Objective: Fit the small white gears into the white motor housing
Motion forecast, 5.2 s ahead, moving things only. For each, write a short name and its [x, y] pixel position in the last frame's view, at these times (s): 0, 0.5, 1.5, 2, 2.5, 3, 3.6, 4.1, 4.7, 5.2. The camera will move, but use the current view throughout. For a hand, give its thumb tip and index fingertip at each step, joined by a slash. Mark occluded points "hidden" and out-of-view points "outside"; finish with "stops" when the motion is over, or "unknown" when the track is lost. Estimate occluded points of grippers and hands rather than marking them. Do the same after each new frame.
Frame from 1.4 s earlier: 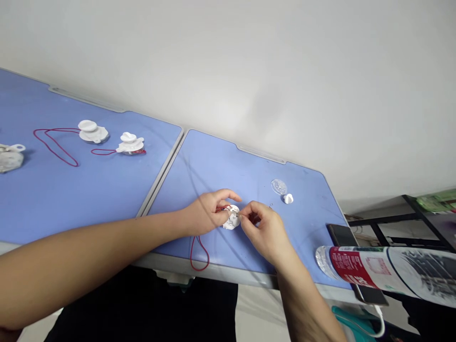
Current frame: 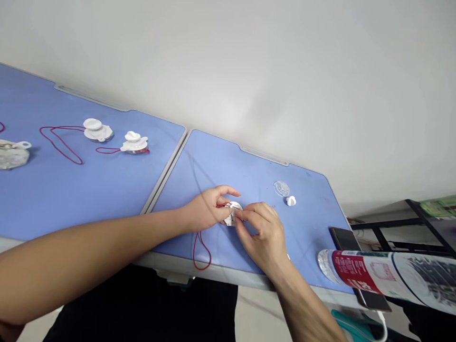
left hand: [236, 212]/[239, 197] [233, 208]/[237, 195] [235, 210]/[239, 201] [234, 206]/[240, 204] [236, 218]/[241, 206] [232, 216]/[240, 204] [230, 217]/[240, 206] [232, 216]/[240, 206] [230, 218]/[239, 207] [232, 218]/[230, 215]

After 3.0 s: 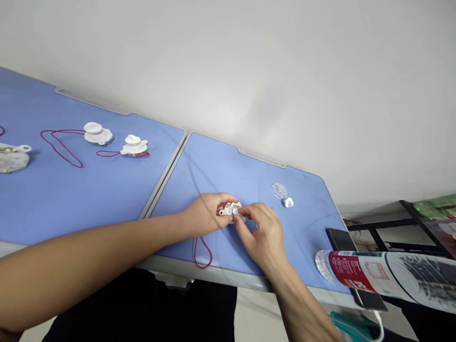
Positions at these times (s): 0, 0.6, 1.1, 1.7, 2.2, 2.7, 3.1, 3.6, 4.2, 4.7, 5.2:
thin metal gear shaft: hidden hidden hidden hidden hidden hidden [239, 211] [250, 197] [242, 201] hidden hidden
left hand: [231, 218]/[239, 206] [229, 219]/[239, 208] [231, 218]/[238, 208] [229, 220]/[238, 209] [231, 220]/[230, 217] [232, 223]/[238, 207] [232, 224]/[238, 209] [232, 222]/[237, 207] stops
right hand: [238, 215]/[237, 217] [241, 214]/[238, 219] [242, 213]/[239, 217] [238, 212]/[231, 214] [236, 212]/[229, 218] [250, 209]/[246, 214] [244, 214]/[241, 217] [254, 202]/[252, 204] [250, 203]/[247, 207] [238, 213]/[233, 211] [239, 215]/[234, 213]

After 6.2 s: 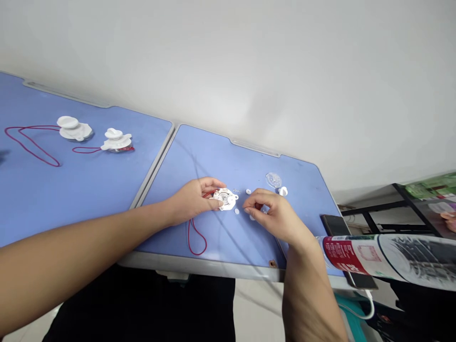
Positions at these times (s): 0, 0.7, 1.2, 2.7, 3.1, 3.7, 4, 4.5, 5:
small white gear: [252, 218] [250, 215] [243, 212] hidden [243, 216] hidden hidden hidden hidden
right hand: [249, 205]/[247, 210] [254, 215]/[252, 217] [244, 210]/[244, 215] [243, 213]/[238, 214] [242, 207]/[242, 213] [238, 203]/[234, 207] stops

